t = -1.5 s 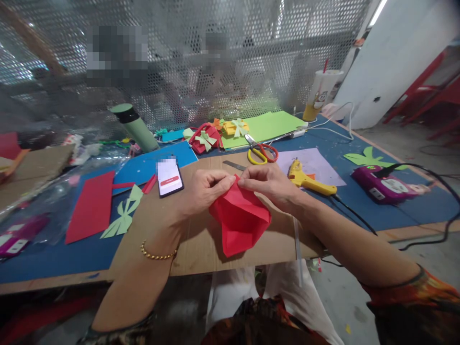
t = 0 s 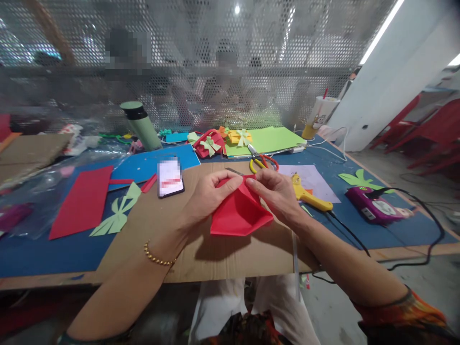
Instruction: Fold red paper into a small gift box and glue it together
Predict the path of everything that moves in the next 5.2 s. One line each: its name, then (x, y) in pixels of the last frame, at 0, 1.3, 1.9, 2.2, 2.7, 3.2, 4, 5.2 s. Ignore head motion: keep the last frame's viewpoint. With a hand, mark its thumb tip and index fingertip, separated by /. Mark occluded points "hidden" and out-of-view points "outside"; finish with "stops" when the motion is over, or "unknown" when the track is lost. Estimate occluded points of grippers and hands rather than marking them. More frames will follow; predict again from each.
folded red paper box: (240, 210) (240, 218) (240, 219) (239, 217) (238, 221) (237, 224) (237, 220) (233, 216)
left hand: (247, 176)/(243, 185) (240, 182)/(239, 194) (240, 184)/(239, 196) (244, 176)/(237, 195) (250, 179)/(235, 197) (241, 183)/(238, 193) (239, 188)/(237, 194) (239, 181)/(234, 188)
right hand: (244, 178)/(255, 189) (248, 188)/(239, 190) (250, 189)/(237, 191) (250, 188)/(238, 192) (250, 190)/(239, 192) (248, 191)/(241, 193) (249, 192)/(238, 194) (258, 172)/(251, 178)

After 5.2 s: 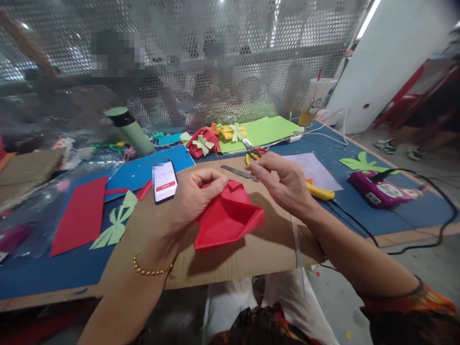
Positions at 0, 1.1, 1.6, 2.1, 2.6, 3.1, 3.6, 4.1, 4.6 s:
left hand: (232, 180)/(228, 187) (235, 185)/(235, 193) (236, 184)/(230, 194) (230, 160)/(234, 186) (238, 181)/(233, 193) (238, 179)/(230, 193) (237, 181)/(241, 183) (235, 182)/(236, 184) (236, 182)/(234, 187)
right hand: (251, 168)/(245, 175) (236, 178)/(244, 194) (234, 186)/(247, 200) (236, 183)/(246, 196) (233, 184)/(241, 194) stops

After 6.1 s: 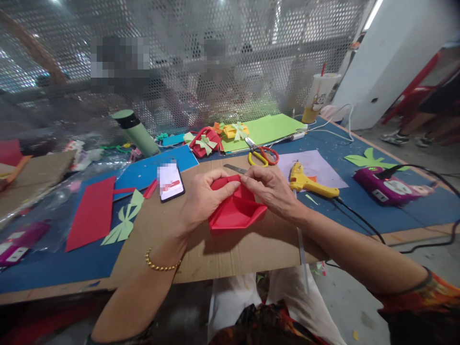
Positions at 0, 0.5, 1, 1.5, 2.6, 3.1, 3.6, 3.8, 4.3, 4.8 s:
folded red paper box: (236, 206) (237, 211) (235, 210) (236, 213) (223, 223) (211, 238) (233, 169) (241, 170) (234, 175) (246, 196)
left hand: (240, 182)/(238, 186) (243, 187)/(235, 194) (243, 187)/(233, 192) (244, 189)/(235, 195) (244, 203)/(236, 199) (237, 210)/(246, 206) (243, 188)/(228, 171) (238, 184)/(240, 187) (234, 178)/(237, 186) (238, 177)/(242, 182)
right hand: (240, 177)/(249, 190) (243, 180)/(250, 189) (242, 170)/(247, 185) (238, 179)/(249, 190) (245, 180)/(239, 184) (242, 217)/(238, 221) (253, 178)/(246, 184) (252, 186)/(243, 190) (248, 176)/(241, 180) (244, 175)/(252, 183)

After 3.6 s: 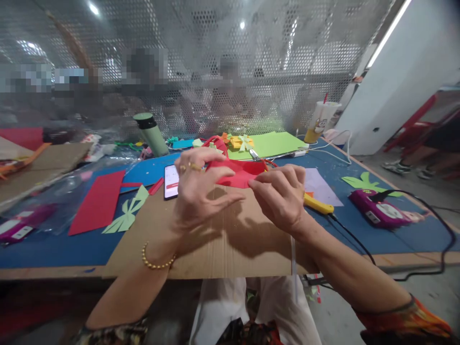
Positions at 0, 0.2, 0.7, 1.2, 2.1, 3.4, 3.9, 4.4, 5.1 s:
folded red paper box: (237, 173) (244, 175) (237, 180) (246, 200) (244, 208) (240, 202) (245, 214) stops
left hand: (244, 191)/(233, 174) (240, 187)/(241, 190) (237, 182)/(239, 189) (241, 182)/(244, 187) (243, 185)/(246, 190) (241, 179)/(235, 183) (249, 194)/(242, 196) (248, 191)/(244, 193) (249, 190)/(243, 196)
right hand: (254, 183)/(248, 189) (252, 191)/(244, 194) (249, 182)/(243, 185) (247, 180)/(252, 189) (244, 187)/(251, 193) (245, 198)/(235, 187) (243, 190)/(240, 187) (246, 187)/(246, 188) (246, 187)/(243, 190)

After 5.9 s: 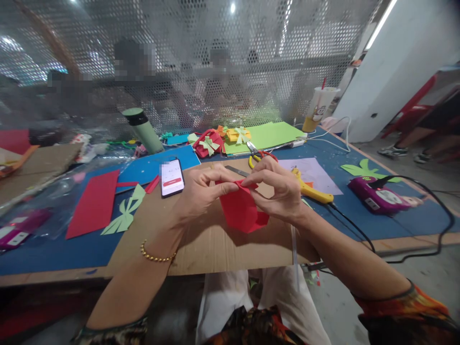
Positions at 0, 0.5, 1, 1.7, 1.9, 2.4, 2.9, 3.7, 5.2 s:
folded red paper box: (242, 208) (241, 209) (242, 209) (241, 205) (240, 207) (241, 209) (240, 212) (239, 208) (229, 165)
left hand: (246, 185)/(242, 187) (246, 185)/(244, 185) (245, 185)/(245, 185) (245, 181)/(243, 184) (245, 182)/(244, 187) (246, 186)/(243, 193) (247, 186)/(244, 195) (242, 183)/(243, 190) (243, 191)/(246, 178)
right hand: (244, 186)/(239, 188) (247, 186)/(241, 189) (258, 185)/(247, 193) (246, 184)/(244, 186) (245, 180)/(249, 191) (243, 188)/(252, 194) (244, 189)/(249, 194) (247, 186)/(255, 197) (242, 171)/(251, 187)

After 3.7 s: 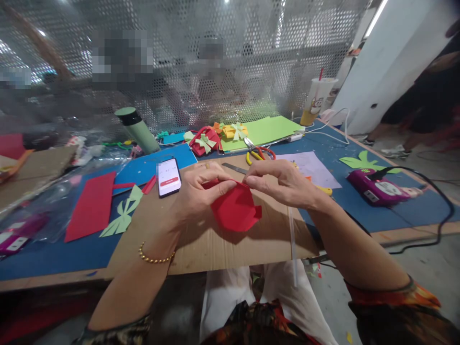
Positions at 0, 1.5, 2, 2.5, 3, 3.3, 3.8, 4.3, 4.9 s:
folded red paper box: (235, 206) (224, 162) (218, 198) (225, 188) (224, 186) (224, 186) (229, 193) (226, 191) (227, 190)
yellow hot glue gun: (317, 188) (317, 188) (317, 188) (317, 188) (317, 188) (317, 188) (317, 188) (295, 180) hidden
left hand: (238, 180)/(239, 187) (239, 189)/(242, 175) (212, 160)/(222, 165) (231, 172)/(229, 165) (229, 167)/(227, 164) (229, 167)/(224, 167) (234, 175)/(229, 170) (233, 174)/(231, 173) (228, 174)/(231, 175)
right hand: (243, 183)/(251, 194) (238, 168)/(248, 184) (243, 185)/(260, 194) (247, 174)/(262, 186) (244, 175)/(258, 183) (270, 161)/(266, 161) (341, 173)/(335, 176) (299, 183)/(301, 184) (300, 146)/(291, 165)

